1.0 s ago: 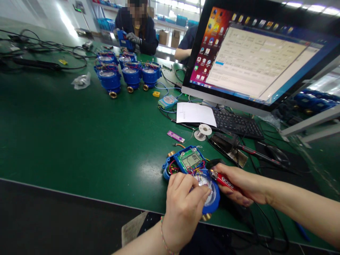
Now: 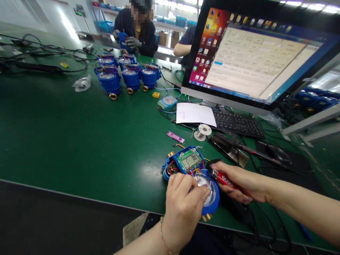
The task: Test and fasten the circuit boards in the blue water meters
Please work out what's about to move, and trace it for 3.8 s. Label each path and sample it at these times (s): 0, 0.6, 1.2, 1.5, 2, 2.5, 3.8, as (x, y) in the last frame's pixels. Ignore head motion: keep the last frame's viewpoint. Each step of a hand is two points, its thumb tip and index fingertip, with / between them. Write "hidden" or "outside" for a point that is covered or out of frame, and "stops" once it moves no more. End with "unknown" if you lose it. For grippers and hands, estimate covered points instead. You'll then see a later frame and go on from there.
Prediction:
blue water meter with open circuit board: (192, 177) (192, 177) (192, 178) (192, 177) (192, 177) (192, 177) (200, 181)
red lighter: (225, 181) (225, 182) (226, 188) (226, 184) (225, 182) (225, 179) (219, 174)
left hand: (206, 188)/(208, 193) (205, 187)/(208, 193) (206, 188)/(207, 194) (206, 188)/(207, 194) (205, 187)/(208, 193) (205, 187)/(207, 193) (195, 177)/(199, 178)
right hand: (211, 165)/(229, 188) (212, 170)/(229, 191) (213, 175)/(233, 198) (211, 165)/(232, 193) (212, 167)/(227, 190) (211, 161)/(229, 187) (204, 177)/(200, 176)

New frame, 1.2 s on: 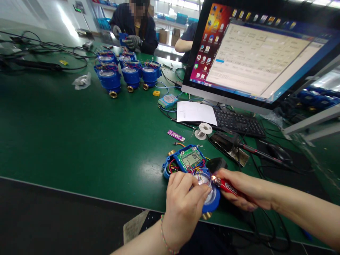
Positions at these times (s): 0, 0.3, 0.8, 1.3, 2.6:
blue water meter with open circuit board: (193, 176) (193, 176) (193, 176) (193, 176) (201, 179)
red lighter: (227, 186) (227, 183) (226, 180) (225, 178) (220, 173)
left hand: (206, 186)/(208, 192) (206, 186)/(208, 192) (206, 186)/(208, 191) (206, 186)/(208, 192) (196, 176)/(200, 177)
right hand: (214, 174)/(233, 196) (211, 164)/(233, 191) (212, 165)/(228, 188) (212, 160)/(230, 186) (205, 176)/(201, 175)

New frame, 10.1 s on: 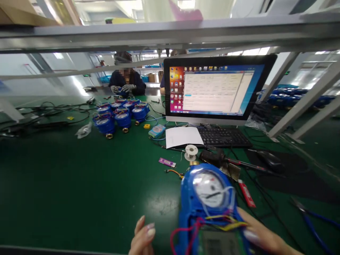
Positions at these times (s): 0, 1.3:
blue water meter with open circuit board: (211, 212) (158, 196)
yellow-green test cable with orange connector leads: (177, 174) (186, 177)
left hand: (142, 245)/(142, 238) (165, 227)/(137, 193)
right hand: (227, 233)/(209, 219) (191, 180)/(188, 175)

